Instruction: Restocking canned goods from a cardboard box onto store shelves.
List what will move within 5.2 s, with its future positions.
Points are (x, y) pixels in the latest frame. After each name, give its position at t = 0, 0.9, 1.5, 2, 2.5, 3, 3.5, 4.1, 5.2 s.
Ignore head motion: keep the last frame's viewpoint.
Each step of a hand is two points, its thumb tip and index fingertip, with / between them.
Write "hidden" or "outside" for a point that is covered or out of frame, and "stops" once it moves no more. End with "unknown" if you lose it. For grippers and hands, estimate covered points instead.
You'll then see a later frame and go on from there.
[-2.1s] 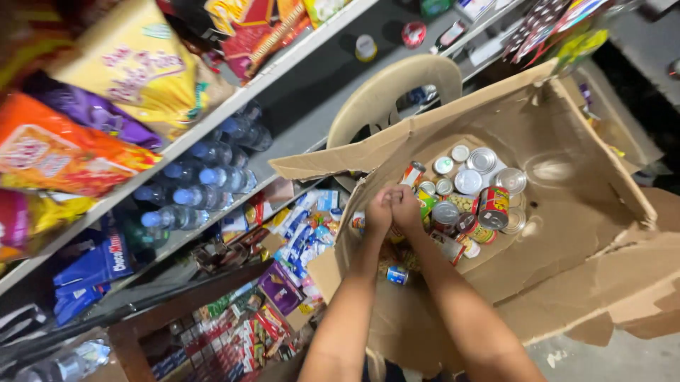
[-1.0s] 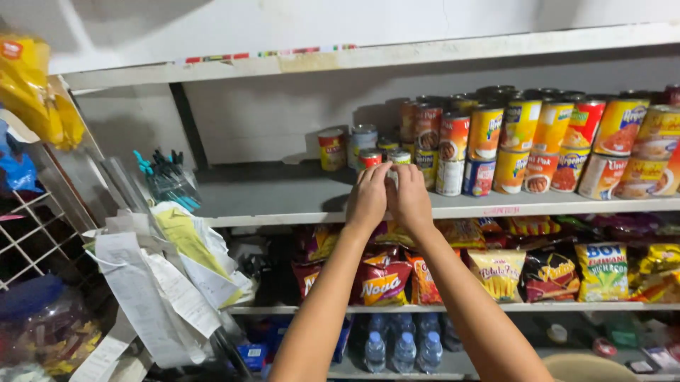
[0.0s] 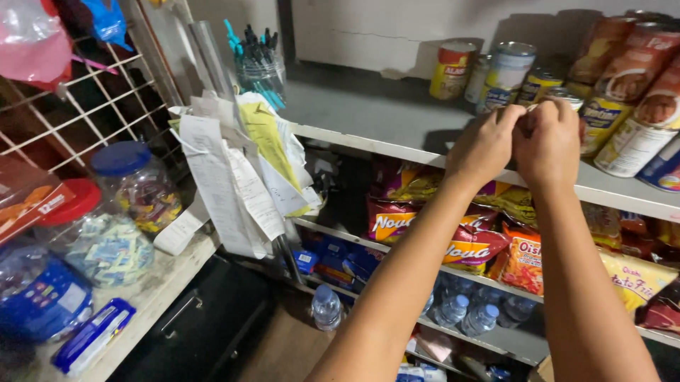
red and orange can with green patch: (525, 127) outside outside outside outside outside stops
white and green label can: (563, 102) (563, 102) (563, 102) (563, 102) (563, 102) (563, 102) (563, 102) (563, 102) (649, 138)
left hand: (510, 124)/(521, 110) outside outside outside outside outside outside outside (614, 153)/(659, 113)
right hand: (523, 123)/(537, 118) outside outside outside outside outside outside outside (641, 134)/outside

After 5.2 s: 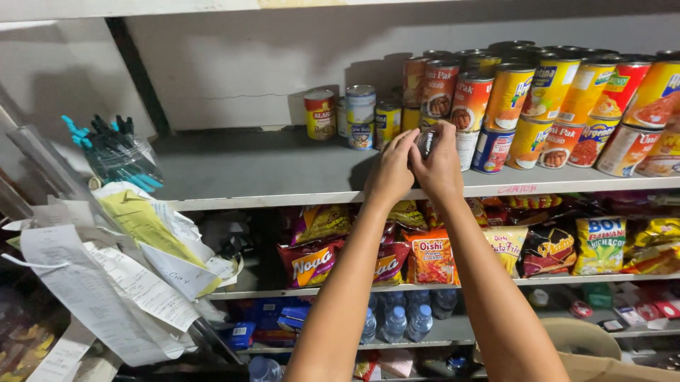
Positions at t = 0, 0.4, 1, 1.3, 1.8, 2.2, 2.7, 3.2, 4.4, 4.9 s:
white and green label can: (427, 143) (458, 166) (644, 356) outside outside outside hidden hidden hidden hidden
short blue and yellow can: (360, 104) (360, 104) (360, 104) (360, 104) (360, 104) (360, 104) (360, 104) (360, 104) (357, 91) (372, 95)
left hand: (404, 161)/(416, 127) (462, 192)/(451, 150) (631, 335)/(620, 330) outside outside outside outside (610, 278)/(611, 265) (352, 125)/(345, 99) (360, 131)/(351, 101)
right hand: (412, 145)/(439, 123) (486, 153)/(479, 152) (663, 346)/(639, 336) outside outside outside outside (600, 279)/(598, 273) (352, 102)/(366, 73) (357, 106)/(373, 97)

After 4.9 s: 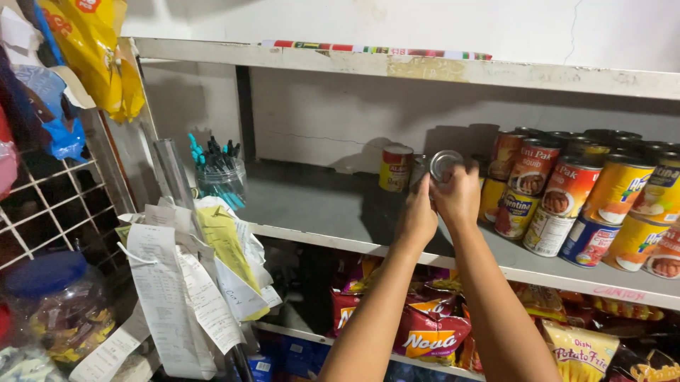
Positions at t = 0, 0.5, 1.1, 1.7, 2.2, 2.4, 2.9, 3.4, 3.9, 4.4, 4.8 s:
short blue and yellow can: (446, 169) (546, 260) outside outside outside outside stops
left hand: (430, 203)/(426, 172) (515, 240)/(520, 212) outside outside outside outside outside (633, 331)/(632, 308) (447, 176)/(452, 155) (428, 197)/(430, 170) (426, 197)/(438, 170)
right hand: (431, 178)/(449, 173) (527, 282)/(606, 270) outside outside outside outside outside (639, 336)/(633, 315) (451, 179)/(456, 158) (432, 185)/(444, 172) (437, 186)/(462, 167)

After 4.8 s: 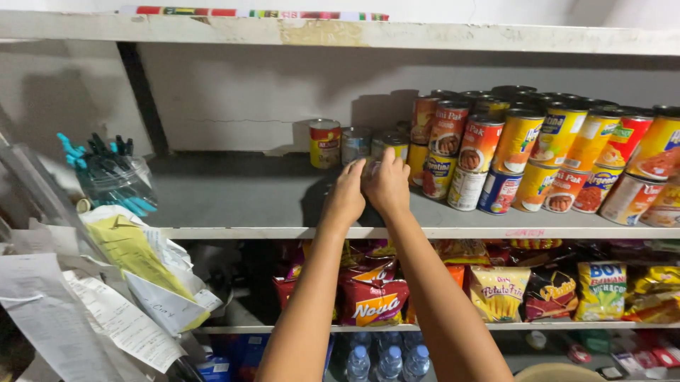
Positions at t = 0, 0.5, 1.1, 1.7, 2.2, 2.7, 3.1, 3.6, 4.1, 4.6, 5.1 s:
short blue and yellow can: (372, 171) (487, 208) outside outside outside stops
red and yellow Alaska milk can: (325, 143) (325, 143) (325, 143) (325, 143) (325, 143) (325, 143) (325, 143) (325, 143) (331, 123) (326, 127) (344, 140)
left hand: (354, 184)/(362, 156) (491, 226)/(482, 190) outside outside outside outside (605, 356)/(604, 340) (439, 205)/(443, 180) (325, 128)/(328, 109) (313, 132)/(311, 105) (327, 129)/(326, 110)
right hand: (365, 170)/(386, 149) (512, 209)/(535, 192) outside outside outside outside (608, 361)/(604, 343) (445, 208)/(446, 185) (332, 132)/(331, 106) (322, 137)/(324, 115) (342, 151)/(356, 121)

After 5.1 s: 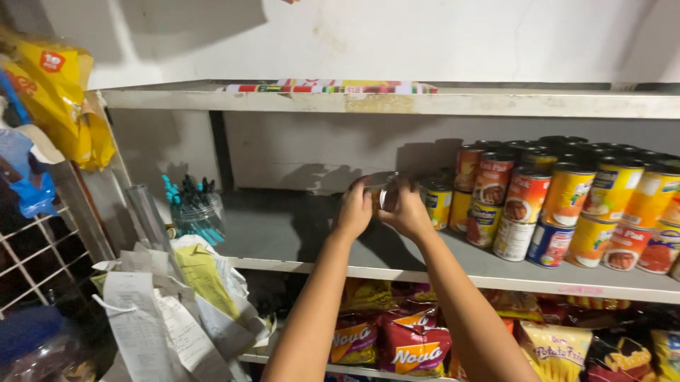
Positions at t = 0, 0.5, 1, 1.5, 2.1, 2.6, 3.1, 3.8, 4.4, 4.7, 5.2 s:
red and yellow Alaska milk can: (381, 197) (523, 256) outside outside outside stops
slim yellow Argentina can: (437, 205) (437, 205) (437, 205) (437, 205) (437, 205) (437, 205) (437, 205) (436, 189) (435, 198) (459, 216) (657, 374)
left hand: (366, 191)/(366, 173) (524, 258)/(507, 223) outside outside outside outside outside (445, 205)/(453, 186) (431, 203)/(434, 185) (452, 218)/(456, 200) outside/(666, 350)
right hand: (378, 211)/(393, 184) (566, 293)/(592, 248) outside outside outside outside outside (449, 202)/(463, 177) (436, 202)/(449, 192) (460, 225)/(478, 211) outside

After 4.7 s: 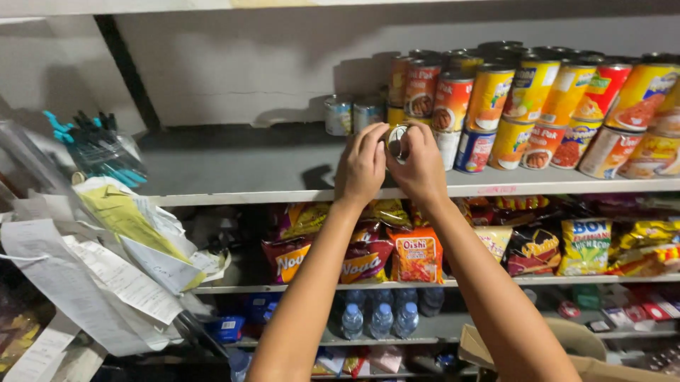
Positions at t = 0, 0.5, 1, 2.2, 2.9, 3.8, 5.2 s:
slim yellow Argentina can: (398, 143) (593, 267) outside hidden hidden hidden outside
red Uni-Pak can: (452, 103) (452, 103) (452, 103) (452, 103) (452, 103) (449, 100) outside
left hand: (380, 146)/(383, 126) (588, 280)/(568, 248) outside (585, 348)/(589, 333) (486, 161)/(499, 131) (436, 128)/(424, 114) outside
right hand: (390, 152)/(406, 136) (624, 261)/(621, 250) outside (590, 352)/(587, 338) (495, 157)/(507, 128) (441, 108)/(471, 96) outside

